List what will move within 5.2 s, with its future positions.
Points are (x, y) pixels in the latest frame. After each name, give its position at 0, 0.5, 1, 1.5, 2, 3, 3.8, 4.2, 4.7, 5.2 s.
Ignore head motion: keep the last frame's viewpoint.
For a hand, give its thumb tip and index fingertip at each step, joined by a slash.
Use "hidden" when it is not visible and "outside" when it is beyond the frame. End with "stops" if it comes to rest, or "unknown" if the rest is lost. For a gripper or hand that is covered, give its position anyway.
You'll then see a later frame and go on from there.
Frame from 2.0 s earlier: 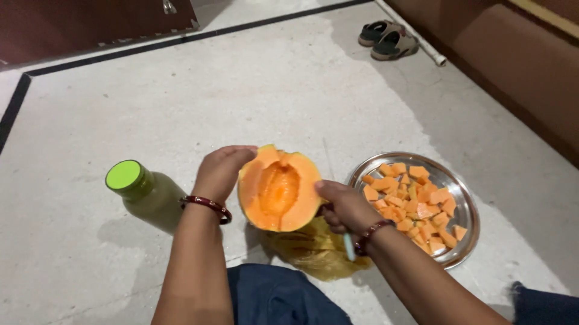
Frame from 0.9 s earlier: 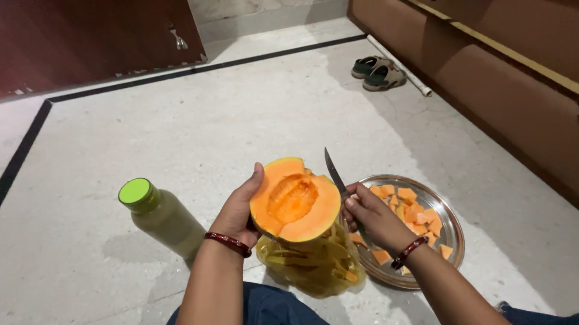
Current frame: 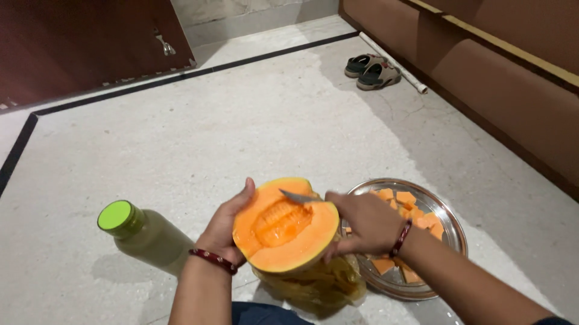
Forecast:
large papaya piece: (285, 226) (295, 234) (294, 229) (299, 239) (293, 245) (299, 236) (292, 241) (282, 242) (271, 228) (253, 217)
knife with mint green handle: (326, 202) (324, 249) (307, 259) (314, 265) (324, 248) (353, 200) (344, 213) (335, 219) (322, 224) (317, 227)
papaya wedge: hidden hidden hidden (329, 254) (334, 257) (342, 269) stops
left hand: (249, 180)/(281, 191) (260, 193)/(285, 204) (274, 199)/(277, 210) (294, 214)/(280, 218) (284, 213)/(274, 220) (272, 196)/(294, 206) (268, 194)/(288, 206) (262, 194)/(283, 207) (247, 193)/(265, 201) (227, 187)/(244, 192)
right hand: (324, 258)/(332, 213) (333, 262)/(337, 269) (303, 261)/(314, 287) (322, 270)/(329, 304) (339, 274)/(352, 315) (347, 256)/(350, 214) (345, 269)/(360, 228) (338, 267)/(362, 233) (317, 233)/(334, 236) (319, 230)/(330, 231)

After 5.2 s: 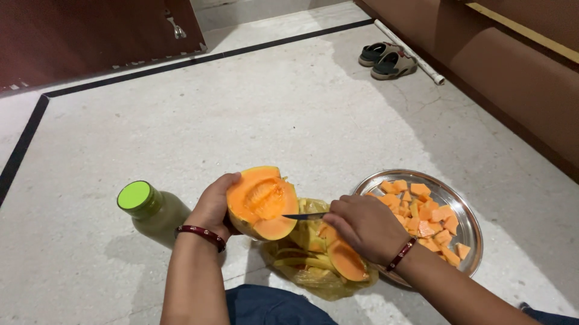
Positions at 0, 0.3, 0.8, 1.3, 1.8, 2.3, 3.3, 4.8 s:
large papaya piece: (261, 204) (263, 204) (273, 209) (290, 213) (294, 202) (293, 211) (277, 211) (282, 249)
knife with mint green handle: (326, 216) (328, 222) (338, 189) (335, 183) (318, 217) (304, 236) hidden hidden
papaya wedge: hidden hidden hidden hidden hidden hidden (307, 229) (328, 239)
left hand: (236, 174)/(252, 180) (238, 174)/(254, 180) (248, 175)/(266, 185) (268, 181)/(289, 187) (265, 186)/(291, 187) (281, 192)/(292, 194) (283, 230)/(259, 212) (270, 201)/(252, 193)
right hand: (327, 218)/(338, 221) (322, 225)/(353, 224) (320, 246)/(335, 198) (328, 231)/(343, 196) (331, 222)/(333, 245) (303, 231)/(311, 261) (299, 243)/(309, 278) (355, 271)/(365, 275)

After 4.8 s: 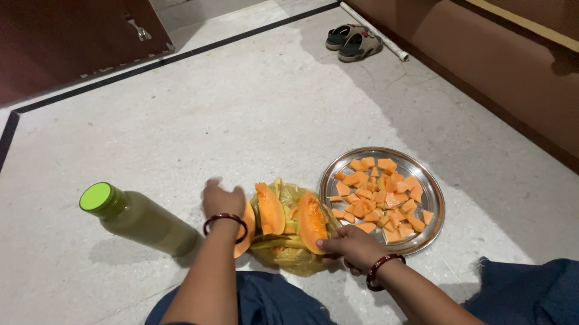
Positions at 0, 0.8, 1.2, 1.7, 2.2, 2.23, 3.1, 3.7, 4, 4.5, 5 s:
large papaya piece: (244, 229) (222, 223) stops
knife with mint green handle: hidden (335, 215) (318, 197) (312, 199) (309, 171) (309, 171) (303, 202) (298, 221) (299, 224) (323, 186) (325, 188)
papaya wedge: (312, 223) (305, 211) (280, 198) (282, 196) (291, 202) (291, 203) (294, 205) (290, 203) (289, 202) (294, 203) (271, 188)
left hand: (239, 188)/(221, 183) (281, 166)/(297, 179) (247, 172)/(270, 169) (256, 181)/(278, 178) (258, 176)/(289, 180) (258, 176)/(289, 180) (261, 176)/(282, 183) (256, 175)/(284, 183) (259, 171)/(280, 180) (280, 182)/(284, 179) (262, 174)/(274, 170)
right hand: (320, 242)/(331, 246) (316, 246)/(333, 221) (295, 237)/(310, 207) (296, 213)/(306, 212) (303, 187)/(319, 185) (303, 188)/(319, 186) (306, 202)/(310, 215) (301, 214)/(318, 242) (304, 214)/(325, 243) (303, 202)/(310, 202) (308, 213)/(311, 204)

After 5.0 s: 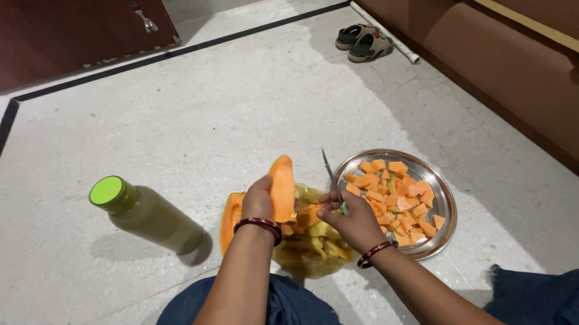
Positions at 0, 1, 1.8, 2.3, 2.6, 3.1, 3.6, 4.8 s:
knife with mint green handle: (337, 190) (342, 186) (340, 194) (344, 194) (340, 201) (324, 197) (325, 206) (330, 194)
papaya wedge: (282, 189) (300, 185) (291, 179) (288, 183) (292, 184) (291, 188) (282, 187) (303, 180)
left hand: (273, 174)/(284, 170) (293, 173)/(295, 171) (296, 179)/(279, 162) (280, 177)/(272, 172) (287, 179)/(283, 173) (296, 184)/(295, 180) (286, 185)/(283, 184) (317, 179)/(301, 166)
right hand: (319, 215)/(322, 206) (324, 211)/(326, 202) (321, 213)/(328, 212) (327, 212)/(335, 207) (324, 222)/(332, 216) (309, 213)/(331, 219) (313, 216)/(332, 225) (315, 214)/(321, 208)

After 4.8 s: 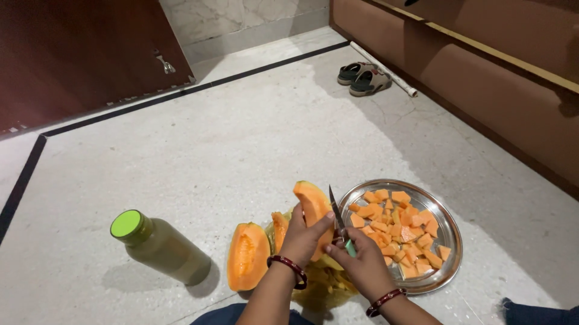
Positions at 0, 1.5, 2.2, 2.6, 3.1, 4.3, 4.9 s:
knife with mint green handle: (342, 229) (353, 207) (345, 225) (334, 244) (323, 258) (338, 287) (349, 214)
papaya wedge: (315, 215) (331, 241) (324, 238) (320, 237) (308, 232) (299, 225) (310, 226)
left hand: (329, 215)/(312, 201) (332, 224)/(344, 236) (326, 216)/(341, 229) (319, 214)/(334, 231) (299, 217)/(313, 218) (282, 199)/(304, 205) (287, 198)/(322, 208)
right hand: (327, 249)/(333, 244) (346, 226)/(347, 227) (334, 240)/(345, 235) (317, 268)/(340, 252) (319, 266)/(324, 257) (336, 274)/(349, 304) (338, 216)/(348, 230)

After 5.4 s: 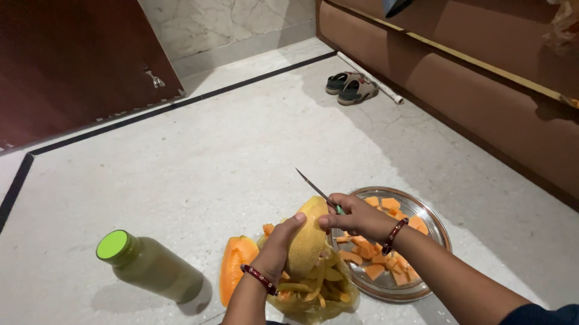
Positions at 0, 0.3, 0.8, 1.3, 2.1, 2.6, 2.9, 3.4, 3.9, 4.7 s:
knife with mint green handle: (329, 200) (325, 200) (323, 206) (318, 228) (326, 214) (313, 228) (309, 241) (329, 273) (330, 224) (315, 247)
papaya wedge: (308, 237) (309, 236) (307, 238) (297, 233) (305, 238) (302, 241) (300, 241) (297, 251) (305, 246) (301, 249)
left hand: (300, 213)/(320, 220) (302, 213)/(322, 220) (302, 214)/(315, 223) (285, 207)/(306, 220) (309, 220)/(321, 223) (308, 221)/(313, 227) (307, 226)/(306, 232) (288, 220)/(309, 237) (309, 228)/(314, 244) (306, 230)/(307, 241)
right hand: (320, 219)/(336, 218) (318, 221)/(324, 221) (314, 217)/(313, 224) (321, 224)/(319, 245) (309, 247)/(332, 233) (304, 245)/(324, 251) (306, 244)/(322, 261) (326, 263)/(339, 286) (311, 261)/(337, 242) (303, 258)/(324, 260)

